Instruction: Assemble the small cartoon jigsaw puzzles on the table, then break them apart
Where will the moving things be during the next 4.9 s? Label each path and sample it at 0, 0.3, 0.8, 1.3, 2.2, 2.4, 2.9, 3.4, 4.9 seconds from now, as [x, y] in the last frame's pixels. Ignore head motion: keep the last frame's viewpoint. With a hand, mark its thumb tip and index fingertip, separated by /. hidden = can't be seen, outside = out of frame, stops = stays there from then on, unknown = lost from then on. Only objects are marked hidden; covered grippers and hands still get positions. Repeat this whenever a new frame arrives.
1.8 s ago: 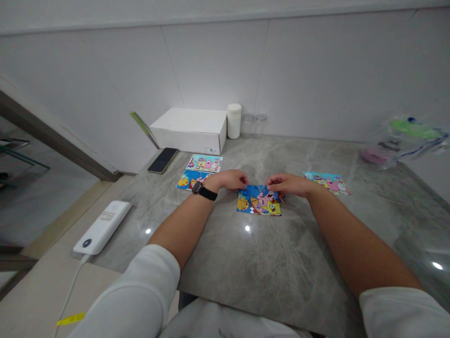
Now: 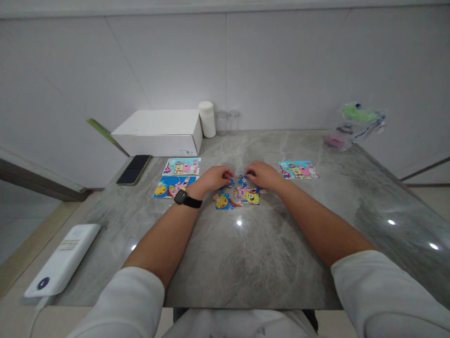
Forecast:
left hand: [228, 182]/[232, 179] [231, 181]/[233, 177] [236, 174]/[236, 173] [235, 178]/[236, 171] [223, 185]/[222, 184] [224, 182]/[223, 184] [219, 182]/[216, 183] [215, 184]/[217, 183] [219, 203]/[221, 197]
right hand: [248, 176]/[246, 175] [246, 180]/[240, 176] [235, 181]/[236, 179] [239, 173]/[239, 174] [240, 179]/[241, 177] [234, 184]/[235, 180] [236, 180]/[237, 181] [231, 187]/[235, 183] [230, 198]/[228, 192]

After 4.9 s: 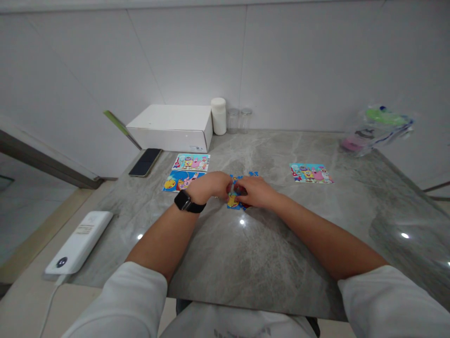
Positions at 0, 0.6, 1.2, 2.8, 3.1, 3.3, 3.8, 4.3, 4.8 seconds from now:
blue cartoon jigsaw puzzle: [238, 194] [243, 195] [242, 194] [240, 193] [239, 193] [240, 193] [247, 191] stops
left hand: [226, 201]/[228, 195] [233, 197]/[233, 196] [233, 195]/[234, 193] [230, 203]/[234, 197] [230, 203]/[235, 195] [231, 201]/[235, 193] [236, 183]/[238, 183] [234, 183]/[236, 183] [235, 186]/[235, 181]
right hand: [237, 197]/[236, 191] [243, 192]/[241, 189] [241, 194]/[240, 193] [239, 204]/[238, 197] [239, 202]/[236, 193] [239, 198]/[238, 195] [249, 179]/[249, 176] [252, 179]/[252, 180] [267, 197]/[266, 194]

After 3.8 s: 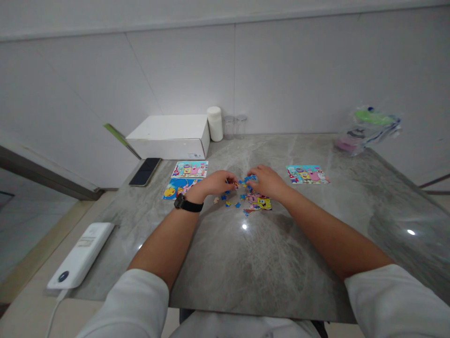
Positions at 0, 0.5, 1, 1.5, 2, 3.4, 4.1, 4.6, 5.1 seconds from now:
left hand: [234, 187]/[236, 188] [232, 188]/[235, 188] [234, 191]/[234, 185] [250, 204]/[247, 199] [238, 191]/[241, 188] [234, 184]/[236, 185] [251, 212]/[249, 197] [244, 206]/[245, 200] [235, 195]/[239, 193]
right hand: [247, 184]/[247, 180] [250, 183]/[250, 184] [265, 200]/[265, 197] [260, 194]/[258, 190] [249, 205]/[250, 199] [251, 183]/[249, 184] [260, 211]/[257, 202] [257, 204]/[254, 200] [251, 193]/[251, 192]

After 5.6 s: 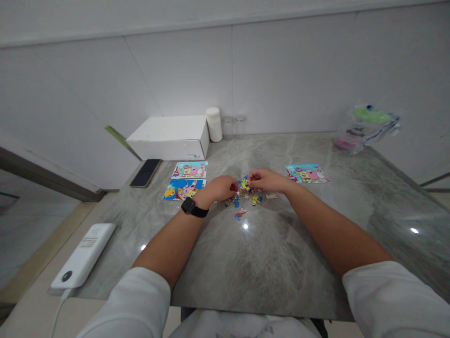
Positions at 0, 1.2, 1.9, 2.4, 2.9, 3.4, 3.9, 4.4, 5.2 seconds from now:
blue cartoon jigsaw puzzle: [244, 193] [242, 192] [242, 193] [242, 193] [238, 193] [252, 192] [254, 190] [244, 193] [242, 193]
left hand: [234, 194]/[236, 193] [240, 179]/[238, 181] [241, 182]/[239, 182] [236, 181]/[234, 181] [229, 183]/[229, 181] [253, 200]/[250, 197] [246, 194]/[251, 195] [264, 195]/[264, 196] [234, 204]/[235, 192]
right hand: [245, 186]/[249, 184] [246, 176]/[247, 177] [245, 182]/[245, 185] [250, 183]/[251, 186] [240, 183]/[238, 180] [252, 179]/[248, 179] [275, 197]/[273, 194] [272, 196]/[270, 194] [252, 192]/[248, 187]

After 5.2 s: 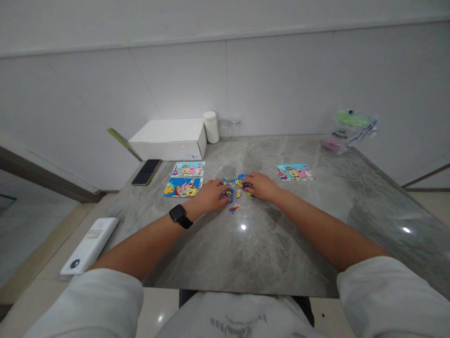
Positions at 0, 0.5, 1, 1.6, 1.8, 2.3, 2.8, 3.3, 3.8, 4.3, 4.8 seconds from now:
blue cartoon jigsaw puzzle: [236, 190] [240, 190] [238, 191] [243, 191] [242, 192] [245, 191] [241, 191] [236, 191] [240, 193] [233, 190] [234, 188]
left hand: [228, 200]/[230, 189] [231, 192]/[237, 191] [233, 208]/[231, 186] [238, 194]/[238, 185] [234, 192]/[238, 185] [242, 189]/[242, 185] [239, 185]/[238, 185] [227, 196]/[226, 182] [231, 197]/[233, 190] [228, 201]/[230, 196] [230, 199]/[231, 200]
right hand: [246, 189]/[242, 185] [242, 181]/[239, 179] [245, 187]/[241, 178] [251, 193]/[250, 190] [253, 191]/[251, 189] [252, 189]/[251, 187] [245, 183]/[243, 182] [244, 181]/[243, 177] [243, 188]/[241, 188] [236, 201]/[233, 197] [237, 200]/[237, 196]

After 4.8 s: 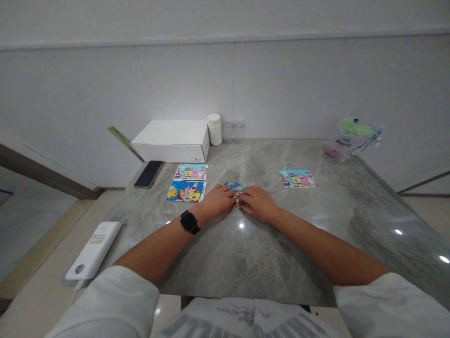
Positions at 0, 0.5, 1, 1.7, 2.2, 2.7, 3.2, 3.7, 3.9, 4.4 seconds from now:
blue cartoon jigsaw puzzle: [238, 193] [239, 195] [240, 196] [240, 195] [240, 199] [240, 200] [238, 199] [239, 192] [237, 189] [233, 174]
left hand: [234, 205]/[234, 206] [235, 200]/[235, 198] [229, 194]/[231, 190] [237, 200]/[230, 183] [229, 191]/[235, 186] [227, 202]/[230, 199] [234, 209]/[232, 195] [242, 214]/[240, 191] [238, 200]/[236, 181] [235, 184]/[234, 168]
right hand: [241, 206]/[240, 202] [242, 194]/[242, 194] [253, 192]/[252, 190] [246, 194]/[245, 187] [252, 195]/[247, 193] [248, 199]/[243, 194] [248, 206]/[249, 198] [246, 217]/[245, 203] [240, 200]/[242, 188] [234, 183]/[237, 175]

